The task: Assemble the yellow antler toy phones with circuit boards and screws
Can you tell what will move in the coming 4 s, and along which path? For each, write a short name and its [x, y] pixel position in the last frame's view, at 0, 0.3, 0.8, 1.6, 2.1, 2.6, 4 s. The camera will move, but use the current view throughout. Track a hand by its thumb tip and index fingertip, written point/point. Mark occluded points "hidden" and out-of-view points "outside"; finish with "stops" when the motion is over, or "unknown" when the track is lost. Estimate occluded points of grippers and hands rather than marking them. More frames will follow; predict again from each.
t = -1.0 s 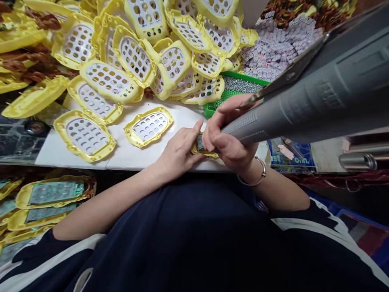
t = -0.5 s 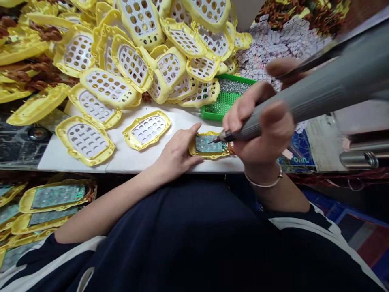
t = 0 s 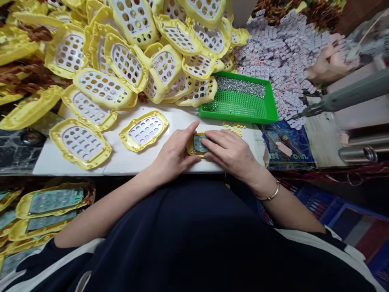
gray electric screwdriver: [356, 93] [356, 93] [356, 93] [358, 66] [320, 101] [297, 103] [328, 98]
yellow antler back shell with circuit board: [204, 144] [204, 144] [209, 145] [211, 146] [209, 145] [205, 146] [210, 146]
left hand: [201, 157]/[202, 122] [201, 158]/[201, 125] [201, 157]/[201, 141] [201, 156]/[201, 141] [201, 156]/[201, 142] [202, 156]/[200, 144] [203, 151]/[200, 152]

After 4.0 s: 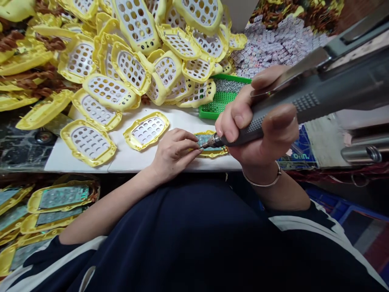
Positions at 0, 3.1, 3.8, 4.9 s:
gray electric screwdriver: [316, 96] outside stops
yellow front shell with keypad holes: [146, 131] [148, 126] [147, 127] [131, 116]
left hand: [202, 149]/[199, 150] [156, 142]/[151, 138] [154, 132]/[141, 112] [143, 113]/[136, 98]

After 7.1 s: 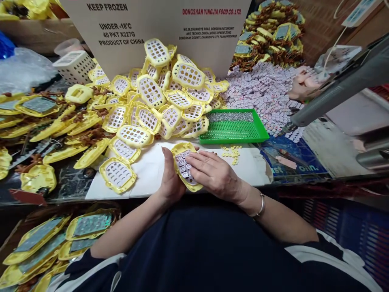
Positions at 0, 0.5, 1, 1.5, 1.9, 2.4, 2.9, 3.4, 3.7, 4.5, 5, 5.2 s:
yellow antler back shell with circuit board: [212, 168] [212, 168] [212, 168] [212, 168] [212, 168] [212, 168] [196, 169] [200, 167] [204, 166] [198, 161] [187, 165] [186, 166]
yellow front shell with keypad holes: [187, 166] [192, 169] [194, 163] [188, 160] [184, 159] [183, 161] [163, 156] [175, 164] [182, 170] [186, 169] [184, 173] hidden
white rubber keypad: [185, 165] [193, 168] [193, 161] [187, 158] [183, 158] [183, 160] [162, 155] [175, 163] [181, 168] [186, 168] hidden hidden
left hand: [166, 142]/[195, 152] [169, 147]/[199, 149] [173, 137]/[201, 146] [166, 141]/[192, 142] [162, 142]/[190, 143] [162, 142]/[188, 146] [136, 138]/[166, 136] [158, 143]/[179, 147] [167, 145]/[189, 154] [161, 151]/[195, 146] [163, 155]/[197, 149] [185, 161]/[198, 153]
right hand: [193, 173]/[190, 173] [200, 190]/[194, 181] [224, 154]/[225, 156] [205, 170]/[196, 165] [199, 172]/[192, 173] [195, 175]/[194, 177] [213, 170]/[206, 167] [210, 174]/[210, 160] [213, 165]/[204, 160] [195, 181]/[197, 147] [186, 186]/[185, 155] [186, 190]/[184, 156]

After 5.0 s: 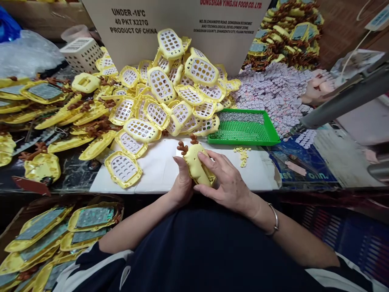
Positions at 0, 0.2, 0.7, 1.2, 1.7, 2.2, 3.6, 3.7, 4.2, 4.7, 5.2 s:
yellow antler back shell with circuit board: [198, 165] [198, 166] [205, 187] [205, 181] [202, 178] [209, 176] [202, 179] [202, 176] [202, 168] [207, 162] [203, 169]
yellow front shell with keypad holes: [193, 173] hidden hidden hidden hidden hidden hidden hidden hidden hidden [206, 173]
left hand: [175, 153]/[207, 148] [198, 161]/[208, 153] [214, 182]/[220, 172] [210, 176]/[208, 171] [208, 176]/[212, 166] [216, 182]/[216, 172] [204, 185]/[208, 171] [205, 183]/[207, 170] [202, 174]/[197, 157] [212, 169]/[211, 156] [201, 174]/[201, 164]
right hand: [195, 186]/[196, 154] [195, 190]/[196, 155] [210, 169]/[207, 166] [214, 170]/[213, 170] [213, 173]/[213, 170] [218, 175]/[222, 151] [216, 178]/[215, 172] [216, 176]/[215, 168] [218, 174]/[218, 165] [229, 164]/[230, 146] [217, 170]/[214, 162]

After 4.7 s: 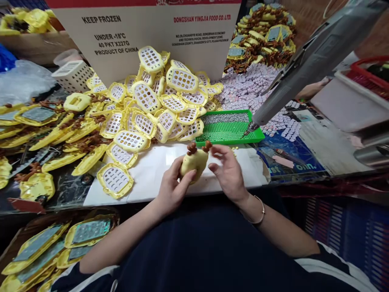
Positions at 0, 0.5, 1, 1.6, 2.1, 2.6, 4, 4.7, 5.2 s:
gray electric screwdriver: [307, 65] [307, 65] [307, 65] [307, 65] [307, 65] [307, 65] [294, 77] [296, 81] [294, 85]
yellow antler back shell with circuit board: [194, 164] [193, 170] [190, 170] [189, 175] [190, 170] [192, 175] [215, 163] stops
left hand: [195, 170]/[194, 158] [187, 176]/[188, 167] [184, 176]/[185, 168] [186, 180]/[190, 173] [188, 159]/[192, 171] [196, 160]/[196, 173] [225, 153]/[218, 155] [225, 153]/[216, 151] [224, 152]/[215, 150]
right hand: [209, 163]/[211, 146] [202, 171]/[200, 163] [202, 167]/[198, 161] [191, 176]/[187, 169] [192, 181]/[188, 163] [188, 184]/[186, 174] [259, 96]/[257, 90] [260, 99]/[260, 93] [261, 97]/[263, 89]

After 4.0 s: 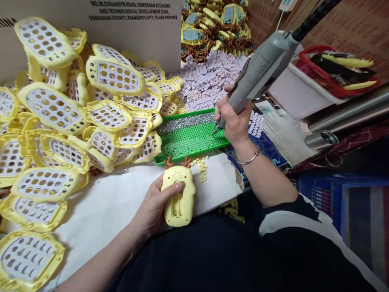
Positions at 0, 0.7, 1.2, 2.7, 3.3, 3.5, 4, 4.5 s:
gray electric screwdriver: [255, 77] [258, 83] hidden [271, 81] [285, 77] [247, 126] hidden [231, 128]
yellow antler back shell with circuit board: [179, 195] [179, 196] [178, 196] [179, 195] [181, 197] [183, 196] [180, 201] [180, 204]
right hand: [218, 101]/[216, 90] [220, 104]/[220, 93] [208, 148]/[215, 110] [231, 109]/[237, 100] [235, 104]/[242, 102] [235, 116]/[240, 101] [165, 174]/[175, 134] [168, 175]/[171, 153]

